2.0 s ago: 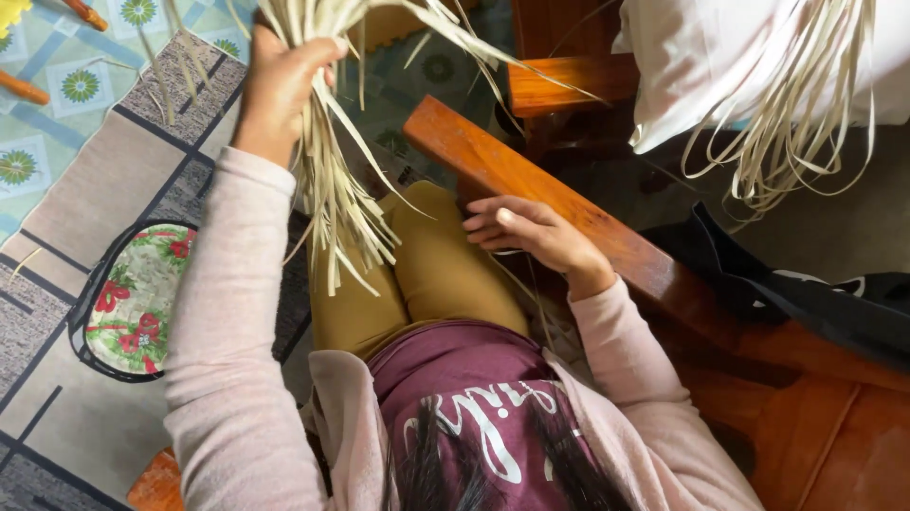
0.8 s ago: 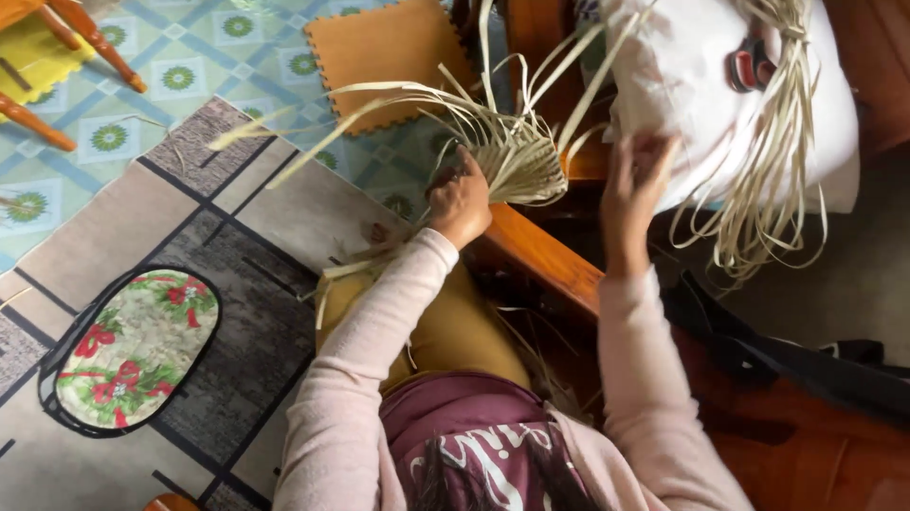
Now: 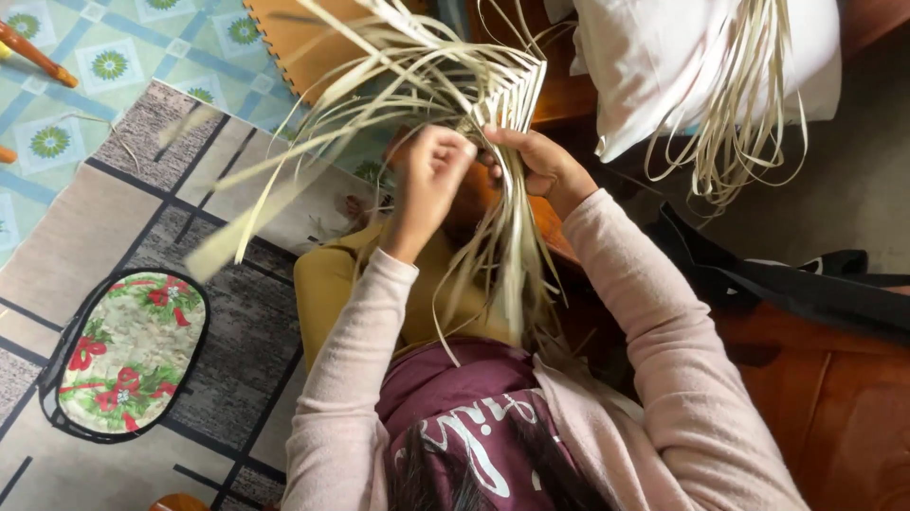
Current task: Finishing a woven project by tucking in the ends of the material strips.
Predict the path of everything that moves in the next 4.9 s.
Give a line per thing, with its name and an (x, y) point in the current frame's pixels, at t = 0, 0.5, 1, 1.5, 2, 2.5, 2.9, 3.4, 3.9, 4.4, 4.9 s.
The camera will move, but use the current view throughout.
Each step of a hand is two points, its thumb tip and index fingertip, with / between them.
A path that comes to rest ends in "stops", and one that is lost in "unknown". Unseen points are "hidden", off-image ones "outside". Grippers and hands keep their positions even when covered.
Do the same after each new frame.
partly woven palm-leaf piece with loose ends: (500, 106) (489, 145) (494, 134) (498, 178) (497, 188) (502, 190) (505, 194) (502, 193) (488, 196) stops
single long folded palm-leaf strip: hidden hidden hidden hidden hidden hidden hidden hidden hidden (454, 277) (409, 297)
left hand: (478, 154)/(469, 144) (443, 147)/(447, 146) (456, 136)/(454, 135) (469, 152)/(458, 170) (495, 178)/(474, 190) (488, 205)/(474, 194) (486, 193)/(480, 191) (494, 214)/(476, 214) (333, 168)/(327, 127) (408, 270)/(406, 244) (386, 245)/(401, 231)
right hand: (488, 132)/(489, 146) (481, 173)/(482, 184) (494, 207)/(492, 198) (526, 277)/(543, 263) (504, 240)/(511, 234) (511, 71)/(507, 92) (478, 170)/(482, 165) (472, 129)/(471, 124) (529, 91)/(532, 86) (453, 207)/(433, 203) (455, 346)/(454, 352)

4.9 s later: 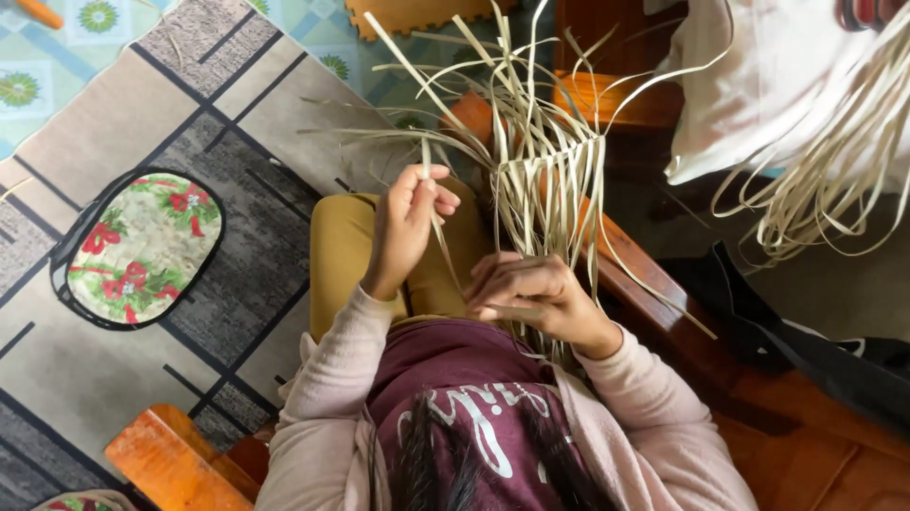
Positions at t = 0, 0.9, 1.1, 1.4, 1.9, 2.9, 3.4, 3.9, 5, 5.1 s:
single long folded palm-leaf strip: (444, 244) (530, 259) (530, 246) (568, 247) (582, 246) (567, 205) (580, 167) (587, 195) (563, 207) (561, 224)
left hand: (428, 186)/(446, 176) (465, 293)/(483, 268) (473, 292)/(487, 285) (484, 311)/(489, 314) (453, 302)/(467, 301) (401, 244)/(410, 251) (524, 201)/(528, 213) (527, 228)/(527, 241) (531, 265)/(525, 270) (522, 271)/(515, 278)
right hand: (485, 304)/(483, 310) (624, 188)/(614, 205) (658, 186)/(644, 202) (691, 175)/(680, 189) (705, 175)/(700, 187) (785, 143)/(800, 107) (569, 211)/(554, 192) (611, 176)/(607, 186) (558, 240)/(543, 235) (577, 220)/(565, 225)

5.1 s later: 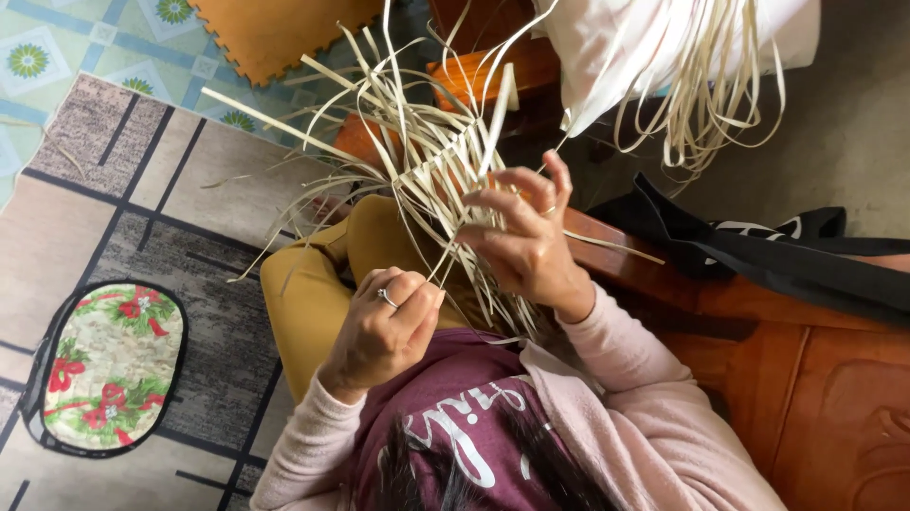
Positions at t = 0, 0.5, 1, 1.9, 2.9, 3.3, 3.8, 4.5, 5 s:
partly woven palm-leaf piece with loose ends: (441, 168) (441, 168) (441, 168) (441, 168) (409, 180) (413, 185) (417, 190) (415, 186) (410, 174)
single long folded palm-leaf strip: (458, 234) (109, 220) (382, 243) (445, 122) (401, 161) (405, 166) (317, 227) (326, 223) (317, 205)
left hand: (437, 291)/(434, 298) (160, 264)/(172, 260) (336, 281)/(342, 283) (448, 237)/(446, 252) (403, 165)/(406, 168) (405, 174)/(404, 167) (410, 183)/(399, 179) (408, 181)/(400, 172) (405, 172)/(400, 170)
right hand: (467, 227)/(461, 234) (623, 123)/(627, 127) (463, 163)/(448, 166) outside (413, 166)/(404, 154) (417, 165)/(421, 163) (422, 172)/(420, 167) (420, 169)/(414, 164) (414, 161)/(401, 155)

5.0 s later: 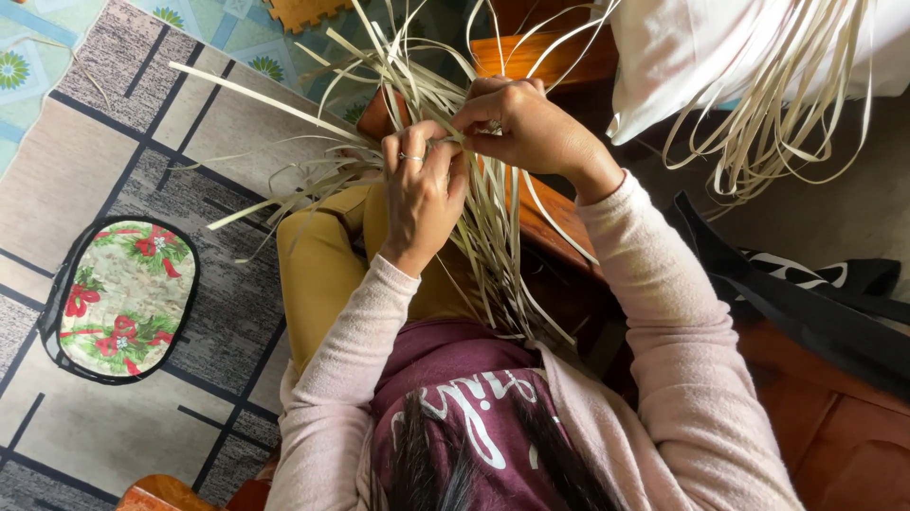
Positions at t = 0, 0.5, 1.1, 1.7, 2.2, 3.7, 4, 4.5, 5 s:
partly woven palm-leaf piece with loose ends: (466, 159) (459, 174) (466, 179) (467, 176) (469, 177) (450, 158) (458, 165) (482, 172) (482, 170)
left hand: (460, 155)/(456, 152) (453, 157)/(452, 158) (461, 157)/(462, 161) (459, 153)/(459, 163) (480, 164)/(470, 166) (446, 150)/(446, 146) (443, 145)/(448, 145) (460, 154)/(460, 160) (491, 163)/(468, 170)
right hand: (472, 145)/(460, 136) (461, 180)/(465, 170) (468, 189)/(471, 188) (476, 180)/(486, 180) (479, 149)/(475, 161) (460, 188)/(473, 189) (487, 167)/(466, 165) (490, 186)/(490, 181) (464, 141)/(476, 140)

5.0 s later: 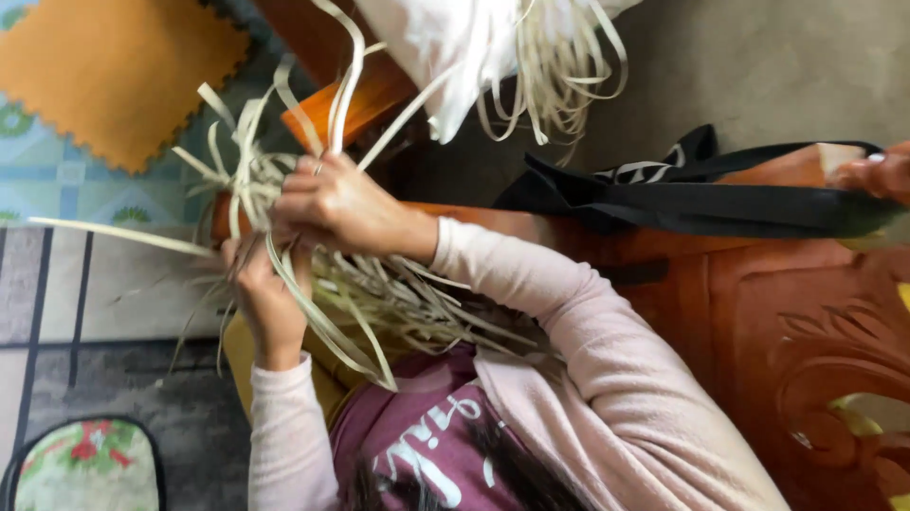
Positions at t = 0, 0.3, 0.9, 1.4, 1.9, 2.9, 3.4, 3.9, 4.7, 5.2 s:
left hand: (317, 230)/(303, 243) (316, 235)/(307, 236) (289, 235)/(285, 231) (293, 234)/(286, 228) (290, 217)/(294, 218) (320, 222)/(315, 235) (306, 235)/(303, 237) (293, 226)/(295, 228) (298, 220)/(302, 220) (301, 224)/(305, 222)
right hand: (278, 225)/(291, 218) (312, 205)/(335, 208) (309, 246)/(306, 236) (316, 248)/(317, 237) (435, 169)/(366, 188) (265, 184)/(266, 181) (283, 211)/(283, 204) (310, 254)/(317, 251) (327, 217)/(323, 215) (306, 232)/(299, 231)

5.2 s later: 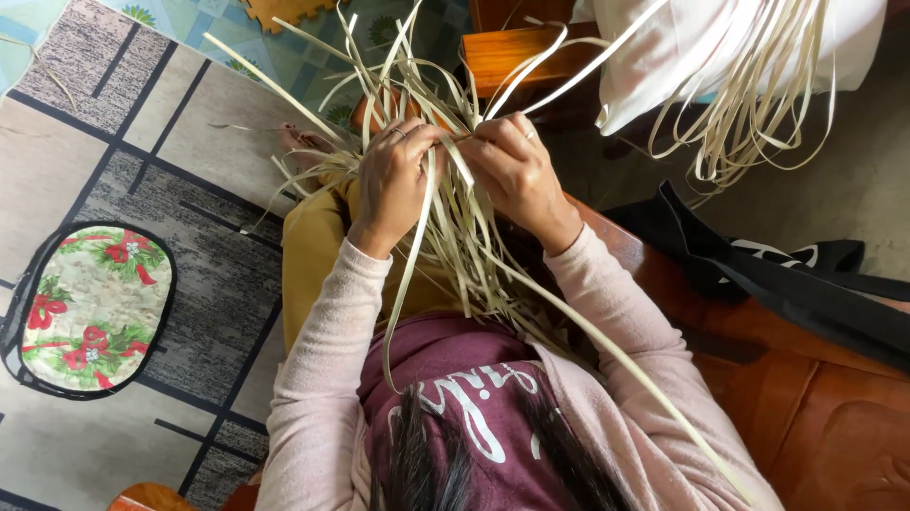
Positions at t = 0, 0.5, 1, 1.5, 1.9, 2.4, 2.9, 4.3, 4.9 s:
partly woven palm-leaf piece with loose ends: (446, 162) (451, 168) (450, 170) (444, 166) (446, 159) (448, 159) (454, 169) (458, 167) (427, 153)
left hand: (443, 142)/(450, 141) (465, 151)/(458, 158) (459, 157)/(460, 148) (444, 150)/(454, 149) (446, 142)/(449, 143) (450, 140)/(452, 137) (467, 149)/(469, 153) (473, 164)/(455, 168) (454, 139)/(436, 155)
right hand: (461, 150)/(454, 146) (457, 107)/(446, 101) (440, 118)/(460, 120) (469, 181)/(469, 173) (475, 178)/(474, 178) (466, 171)/(476, 147) (471, 149)/(472, 149) outside (433, 182)/(438, 153)

